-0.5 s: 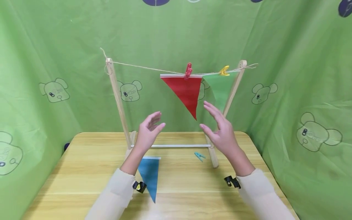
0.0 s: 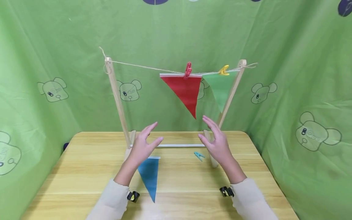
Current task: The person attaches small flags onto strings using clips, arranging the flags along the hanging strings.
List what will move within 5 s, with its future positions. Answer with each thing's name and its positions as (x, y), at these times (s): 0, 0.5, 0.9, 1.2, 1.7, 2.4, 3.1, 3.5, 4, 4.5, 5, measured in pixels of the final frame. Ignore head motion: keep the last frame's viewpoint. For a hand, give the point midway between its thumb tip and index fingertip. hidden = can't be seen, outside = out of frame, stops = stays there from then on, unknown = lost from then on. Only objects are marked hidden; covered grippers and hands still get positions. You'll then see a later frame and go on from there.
left hand: (169, 130) (164, 138) (158, 144) (157, 148) (152, 152) (150, 157) (150, 158) stops
right hand: (209, 126) (209, 136) (208, 144) (207, 148) (206, 154) (209, 157) stops

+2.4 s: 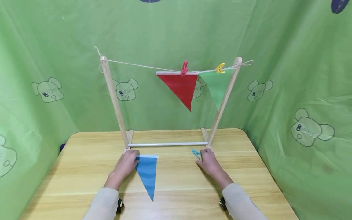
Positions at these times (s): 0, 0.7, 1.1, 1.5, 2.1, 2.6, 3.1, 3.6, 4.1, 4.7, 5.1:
blue triangular flag: (148, 172) (148, 172) (148, 171) (149, 171) (149, 172) (149, 172) (152, 171) (152, 169) (151, 168) (150, 164) (150, 160)
left hand: (148, 156) (148, 157) (147, 158) (147, 158) (147, 160) (148, 159) (148, 158) (151, 156) (153, 154) (154, 150) (154, 146)
right hand: (207, 155) (207, 156) (206, 156) (206, 155) (206, 155) (206, 156) (207, 155) (206, 153) (208, 153) (207, 150) (206, 148)

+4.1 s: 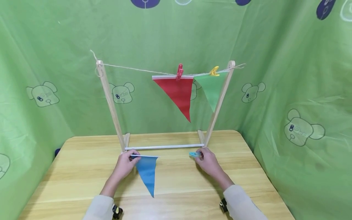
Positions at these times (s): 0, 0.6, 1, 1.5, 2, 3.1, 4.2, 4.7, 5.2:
blue triangular flag: (148, 170) (147, 167) (147, 163) (148, 159) (148, 154) (148, 142) (144, 128) (143, 121) (142, 114)
light blue clothespin: (194, 155) (194, 152) (193, 149) (193, 148) (194, 144) (191, 133) (182, 115) (178, 106) (175, 100)
left hand: (150, 156) (151, 152) (151, 149) (152, 146) (150, 143) (149, 131) (144, 116) (141, 108) (140, 101)
right hand: (204, 154) (204, 151) (203, 150) (204, 148) (204, 144) (202, 133) (194, 116) (189, 107) (187, 101)

